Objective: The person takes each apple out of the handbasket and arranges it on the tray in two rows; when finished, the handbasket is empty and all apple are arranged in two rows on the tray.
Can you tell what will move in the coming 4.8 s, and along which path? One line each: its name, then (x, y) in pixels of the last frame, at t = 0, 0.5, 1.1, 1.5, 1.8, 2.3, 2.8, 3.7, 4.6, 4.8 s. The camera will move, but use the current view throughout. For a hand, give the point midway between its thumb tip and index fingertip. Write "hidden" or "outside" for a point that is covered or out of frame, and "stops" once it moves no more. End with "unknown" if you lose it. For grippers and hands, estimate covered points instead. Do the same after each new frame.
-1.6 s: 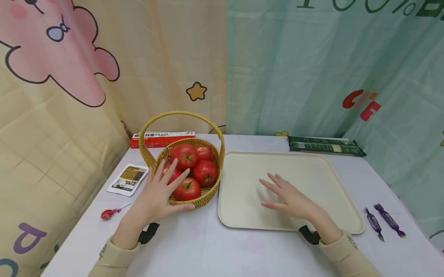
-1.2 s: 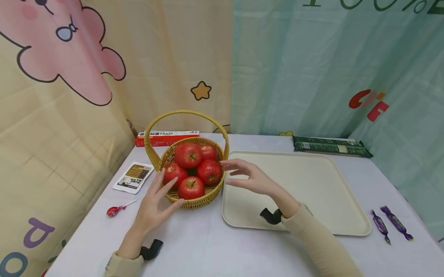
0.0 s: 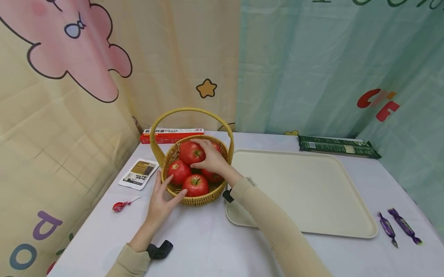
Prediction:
red apple: (192, 153) (200, 164) (268, 143) (260, 156) (258, 159) stops
right hand: (188, 153) (194, 163) (267, 141) (258, 151) (256, 154) (260, 144) (241, 140) (204, 169) stops

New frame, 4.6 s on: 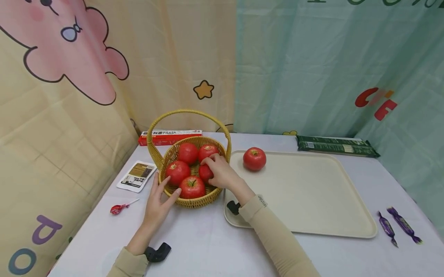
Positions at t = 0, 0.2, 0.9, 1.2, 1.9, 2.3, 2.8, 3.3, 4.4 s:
red apple: (207, 172) (207, 171) (266, 139) (286, 143) (287, 159) stops
right hand: (203, 173) (202, 171) (267, 134) (289, 137) (295, 151) (301, 143) (276, 130) (201, 164) (185, 185)

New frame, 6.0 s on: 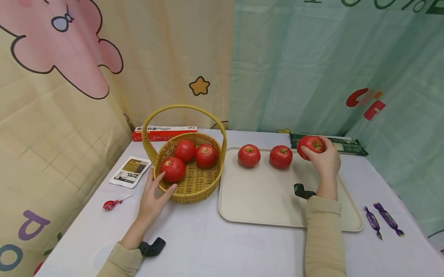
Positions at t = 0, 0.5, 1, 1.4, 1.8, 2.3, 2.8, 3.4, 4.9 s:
red apple: (311, 148) (311, 160) stops
red apple: (206, 155) (206, 155) (206, 155) (206, 155) (206, 155) (206, 155) (204, 154) (200, 175) (238, 169)
right hand: (314, 140) (313, 153) (318, 150) (322, 129) (284, 125) (203, 148) (194, 150) (189, 160) (231, 171)

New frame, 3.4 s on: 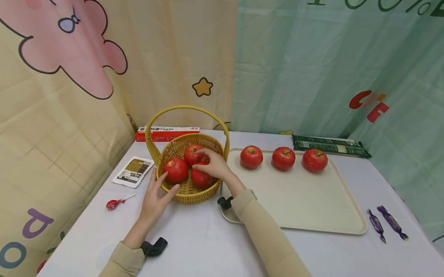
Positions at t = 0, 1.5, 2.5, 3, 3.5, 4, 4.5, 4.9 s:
red apple: (202, 175) (240, 170) (250, 193) stops
right hand: (192, 161) (233, 172) (236, 182) (210, 147) (197, 145) (187, 151) stops

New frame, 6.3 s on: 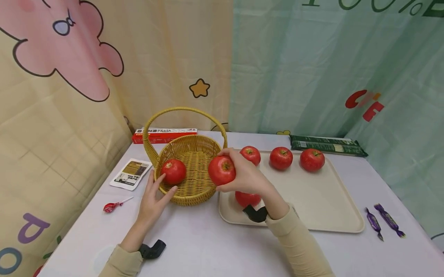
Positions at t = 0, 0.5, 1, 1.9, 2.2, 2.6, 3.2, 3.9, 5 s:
red apple: (222, 170) (274, 176) (285, 197) stops
red apple: (173, 172) (173, 172) (173, 172) (173, 172) (173, 172) (173, 172) (176, 172) (180, 170) (193, 178)
right hand: (216, 171) (268, 177) (280, 197) (251, 142) (209, 133) (173, 147) (171, 169) (175, 165) (186, 177)

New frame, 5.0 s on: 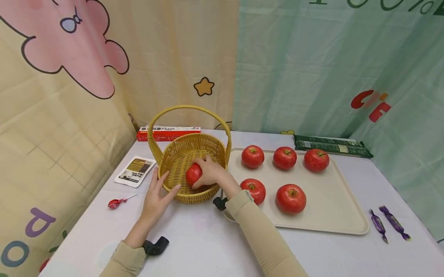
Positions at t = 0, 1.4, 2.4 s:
red apple: (196, 176) (280, 148) (332, 195)
right hand: (189, 176) (276, 149) (331, 194)

